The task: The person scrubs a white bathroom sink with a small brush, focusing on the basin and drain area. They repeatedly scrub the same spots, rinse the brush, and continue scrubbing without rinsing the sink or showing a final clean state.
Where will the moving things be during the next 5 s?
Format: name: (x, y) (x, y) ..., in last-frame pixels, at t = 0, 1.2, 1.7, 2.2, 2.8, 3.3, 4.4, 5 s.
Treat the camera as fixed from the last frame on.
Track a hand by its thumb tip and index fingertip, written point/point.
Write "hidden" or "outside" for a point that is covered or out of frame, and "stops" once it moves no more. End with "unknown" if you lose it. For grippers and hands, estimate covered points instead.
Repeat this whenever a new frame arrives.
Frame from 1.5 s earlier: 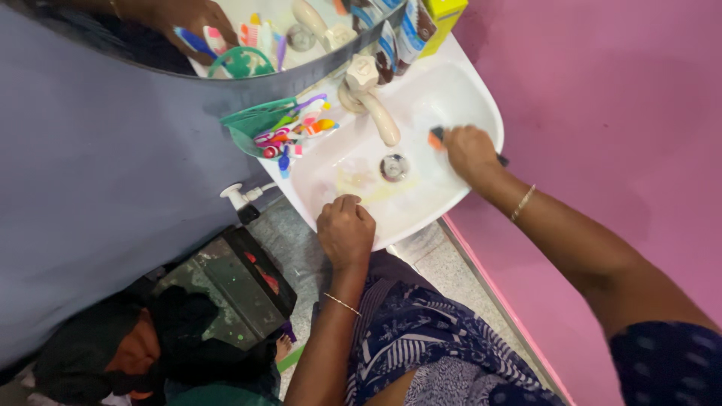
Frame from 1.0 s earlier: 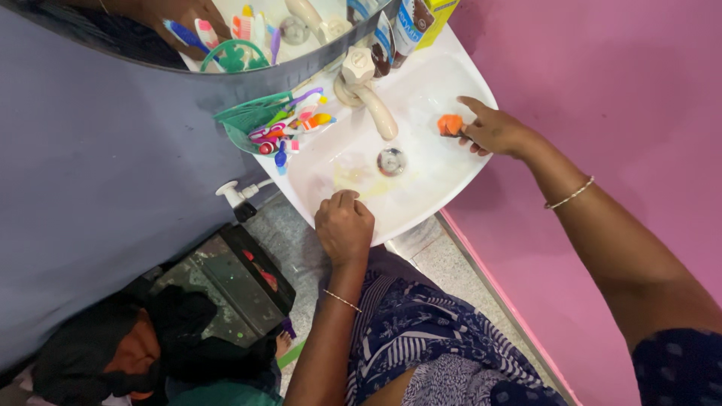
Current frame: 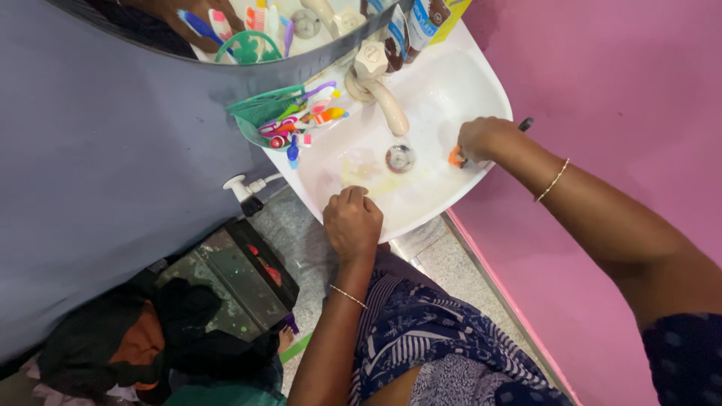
right hand: (464, 156)/(466, 151) (482, 156)/(489, 158) (466, 169)/(478, 161) (462, 150)/(467, 148) (463, 159)/(465, 154) (470, 167)/(474, 156) (449, 145)/(448, 133) (449, 140)/(449, 133)

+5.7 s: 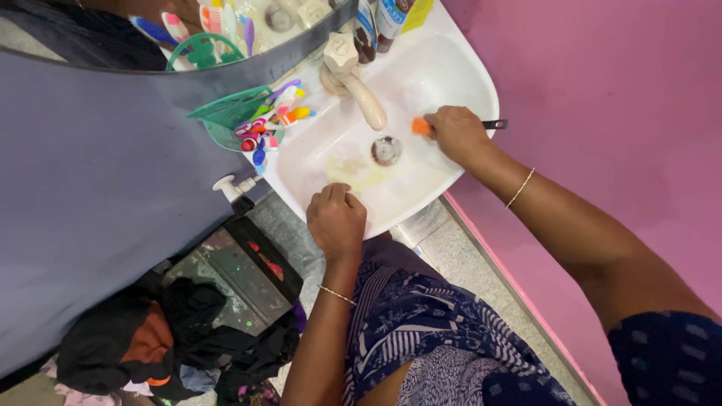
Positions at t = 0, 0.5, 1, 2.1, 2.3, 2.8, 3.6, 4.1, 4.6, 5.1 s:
black scrub brush with orange bristles: (459, 126) (458, 148) (467, 127) (455, 129) (452, 163) (446, 125) (431, 144) (419, 156) (417, 146) (424, 147)
right hand: (428, 130)/(430, 124) (439, 151)/(439, 149) (465, 132)/(450, 110) (430, 125)/(421, 122) (428, 173)/(417, 162) (420, 118)/(420, 106) (405, 148)/(404, 139) (391, 165)/(389, 152) (388, 152)/(395, 144) (397, 158)/(404, 151)

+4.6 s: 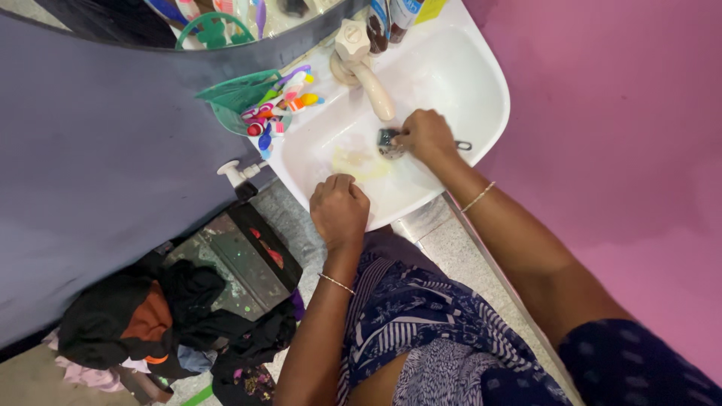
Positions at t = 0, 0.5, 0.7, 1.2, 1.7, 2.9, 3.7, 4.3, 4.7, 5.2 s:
black scrub brush with orange bristles: (425, 141) (432, 142) (424, 146) (430, 137) (427, 136) (360, 145) (357, 147) (428, 110) (380, 118) (416, 96)
left hand: (349, 185)/(351, 182) (346, 185)/(348, 182) (347, 185)/(349, 182) (347, 186)/(351, 182) (332, 190)/(322, 158) (334, 185)/(331, 167) (334, 184)/(334, 166) stops
right hand: (395, 145)/(403, 138) (404, 152)/(412, 145) (395, 152)/(403, 143) (398, 142)/(411, 136) (402, 128)/(400, 126) (338, 150)/(345, 146) (331, 140)/(341, 146) (410, 96)/(408, 103) (359, 121)/(356, 119) (394, 100)/(394, 102)

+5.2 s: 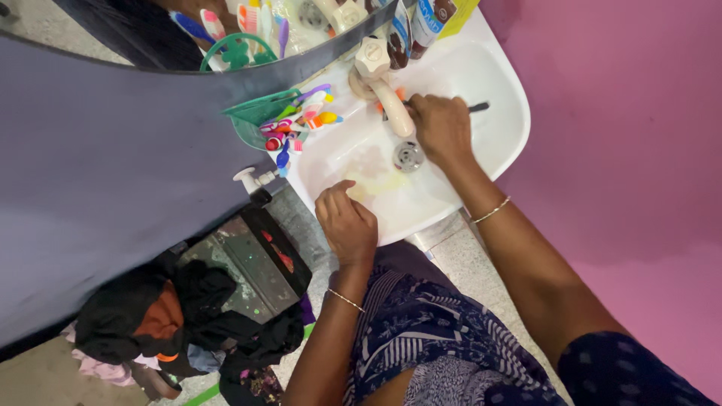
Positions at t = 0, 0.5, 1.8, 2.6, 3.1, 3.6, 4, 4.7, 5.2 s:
black scrub brush with orange bristles: (434, 109) (446, 136) (406, 185) (396, 197) (401, 195) (394, 205) (372, 203) (470, 117) (449, 151)
left hand: (349, 201)/(351, 184) (347, 202)/(343, 181) (349, 206)/(346, 181) (347, 206)/(339, 181) (340, 203)/(334, 183) (328, 202)/(319, 190) (328, 202)/(314, 190) (334, 202)/(326, 180) (332, 204)/(328, 184)
right hand: (411, 113)/(411, 115) (416, 141)/(415, 135) (384, 183)/(383, 184) (371, 199)/(386, 201) (371, 204)/(387, 204) (365, 208)/(383, 213) (350, 203)/(361, 213) (451, 114)/(442, 109) (424, 151)/(413, 151)

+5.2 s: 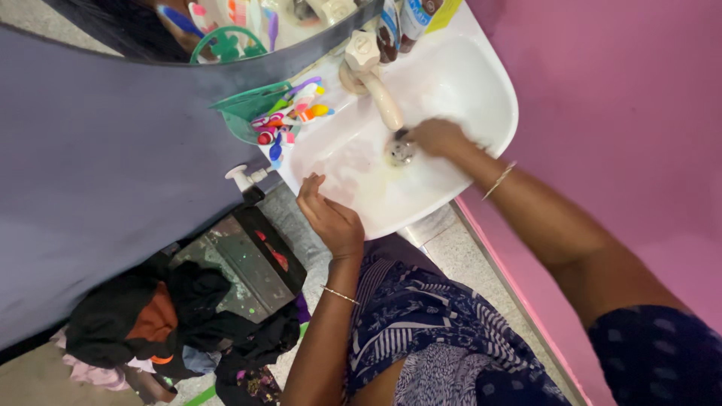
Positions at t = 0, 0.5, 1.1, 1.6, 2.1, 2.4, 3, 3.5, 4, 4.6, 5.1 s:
left hand: (324, 196)/(319, 175) (326, 193)/(321, 171) (337, 184)/(335, 173) (345, 183)/(344, 175) (347, 181)/(346, 174) (348, 181)/(349, 173) (351, 182)/(351, 173) (351, 181)/(351, 175) (352, 182)/(352, 176) (356, 183)/(357, 178) (357, 185)/(358, 180)
right hand: (416, 142)/(406, 143) (410, 145)/(427, 149) (385, 147)/(389, 130) (383, 132)/(379, 121) (395, 130)/(382, 121) (404, 116)/(386, 120) (403, 101)/(390, 118) (402, 102)/(390, 119) (388, 105)/(395, 126) (377, 132)/(389, 112) (367, 114)/(375, 118)

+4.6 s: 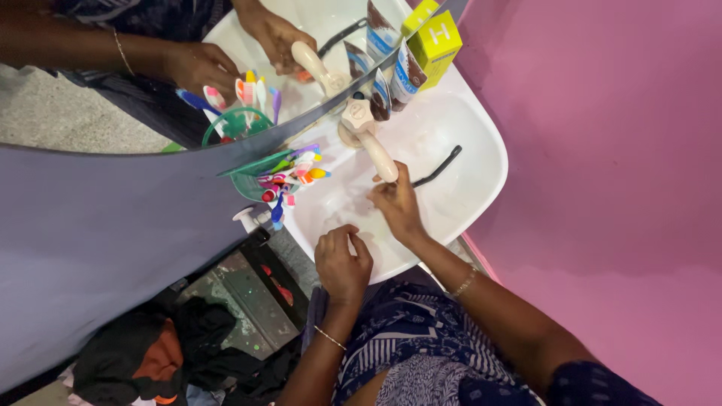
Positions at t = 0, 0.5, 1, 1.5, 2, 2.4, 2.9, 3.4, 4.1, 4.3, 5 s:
black scrub brush with orange bristles: (424, 180) (424, 180) (424, 180) (427, 178) (433, 193) (443, 179) (436, 194) (444, 173) (428, 183) (455, 181) (474, 183)
left hand: (352, 234)/(353, 229) (353, 235)/(354, 231) (351, 234)/(352, 230) (350, 234)/(351, 230) (346, 234)/(343, 224) (347, 233)/(345, 227) (347, 232)/(345, 226) (346, 233)/(346, 226) (346, 231)/(344, 225) (344, 232)/(342, 224) (337, 239)/(333, 221)
right hand: (371, 187)/(382, 168) (363, 166)/(371, 170) (383, 187)/(386, 179) (413, 189)/(407, 182) (414, 188)/(418, 188) (412, 187)/(418, 187) (411, 196)/(420, 197) (410, 184)/(424, 182) (403, 188)/(413, 188) (426, 194)/(438, 185) (439, 205)/(455, 203)

